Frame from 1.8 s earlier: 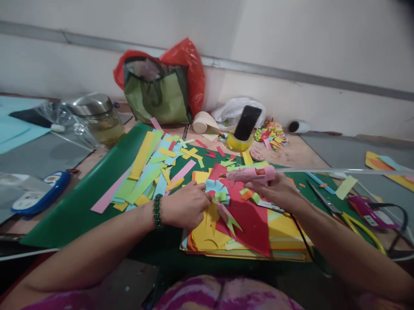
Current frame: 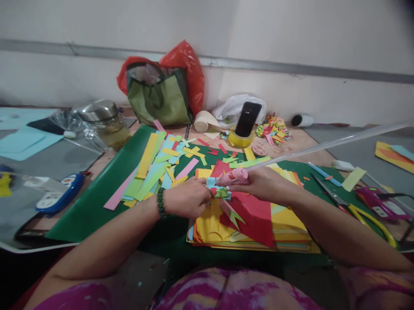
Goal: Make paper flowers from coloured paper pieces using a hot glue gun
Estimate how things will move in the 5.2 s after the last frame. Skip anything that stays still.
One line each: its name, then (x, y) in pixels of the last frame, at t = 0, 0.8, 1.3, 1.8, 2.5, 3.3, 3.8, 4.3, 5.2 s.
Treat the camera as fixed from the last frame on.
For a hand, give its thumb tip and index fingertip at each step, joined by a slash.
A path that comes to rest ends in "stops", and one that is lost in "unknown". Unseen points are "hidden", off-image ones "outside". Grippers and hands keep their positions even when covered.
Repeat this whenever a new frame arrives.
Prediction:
pink hot glue gun: (248, 170) (271, 155) (315, 152) (303, 163) stops
small green paper petal: hidden hidden hidden (211, 177) (223, 162) (218, 187) stops

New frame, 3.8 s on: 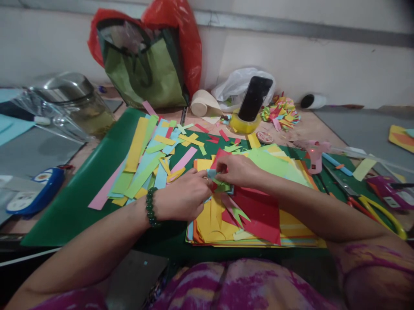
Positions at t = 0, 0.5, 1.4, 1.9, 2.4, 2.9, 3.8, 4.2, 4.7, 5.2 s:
right hand: (218, 176)/(219, 173) (216, 172)/(219, 172) (219, 173)/(227, 175) (219, 174)/(226, 175) (222, 174)/(224, 173) (224, 182)/(223, 184) (223, 179)/(220, 180) (227, 177)/(219, 180) (229, 173)/(222, 176) (228, 177)/(230, 179)

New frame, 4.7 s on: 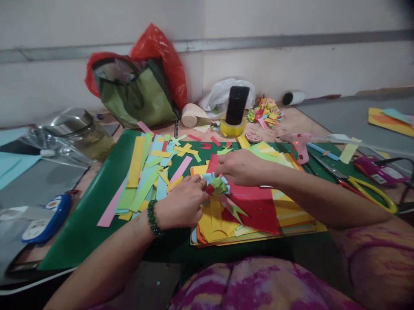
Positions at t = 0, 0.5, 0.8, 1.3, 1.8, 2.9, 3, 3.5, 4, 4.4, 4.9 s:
right hand: (223, 175)/(218, 179) (223, 178)/(226, 180) (221, 177)/(226, 179) (218, 178)/(223, 179) (218, 180)/(221, 180) (220, 180)/(219, 181) (220, 180)/(219, 181) (217, 172)/(216, 171) (217, 180)/(214, 181) (215, 187)/(216, 186) (230, 166)/(219, 166)

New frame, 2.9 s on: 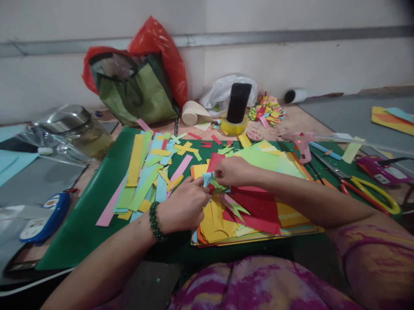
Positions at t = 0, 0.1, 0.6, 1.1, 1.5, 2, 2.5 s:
left hand: (198, 208)/(200, 208) (198, 208)/(200, 209) (198, 208)/(202, 208) (197, 209)/(200, 209) (198, 208)/(199, 209) (199, 208)/(201, 209) (201, 194)/(200, 198)
right hand: (221, 179)/(220, 180) (221, 179)/(220, 180) (218, 171)/(217, 170) (218, 179)/(215, 181) (216, 186)/(216, 185) (232, 165)/(220, 165) (232, 184)/(228, 183)

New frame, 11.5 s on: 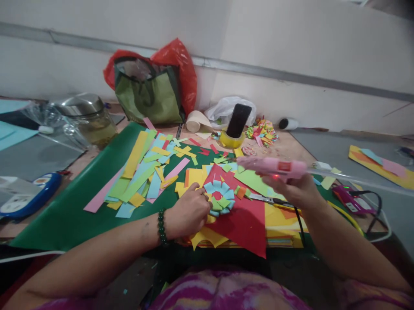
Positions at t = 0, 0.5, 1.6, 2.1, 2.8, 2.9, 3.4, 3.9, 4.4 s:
pink hot glue gun: (277, 168) (299, 152) (287, 161) stops
small green paper petal: hidden hidden (225, 171) (224, 191) (223, 188) (222, 187) (243, 166) (228, 188) (223, 194)
left hand: (204, 212)/(203, 215) (204, 208)/(202, 213) (207, 206)/(204, 212) (208, 206)/(207, 211) (212, 201)/(210, 198) (215, 197)/(215, 185) (178, 143)/(172, 152) (199, 178)/(189, 184) (213, 205)/(208, 209)
right hand: (257, 177)/(249, 173) (285, 152)/(291, 167) (225, 167)/(228, 167) (224, 188)/(229, 188) (221, 183)/(226, 184) (221, 182)/(224, 183) (241, 160)/(247, 160) (227, 181)/(230, 183) (223, 187)/(225, 189)

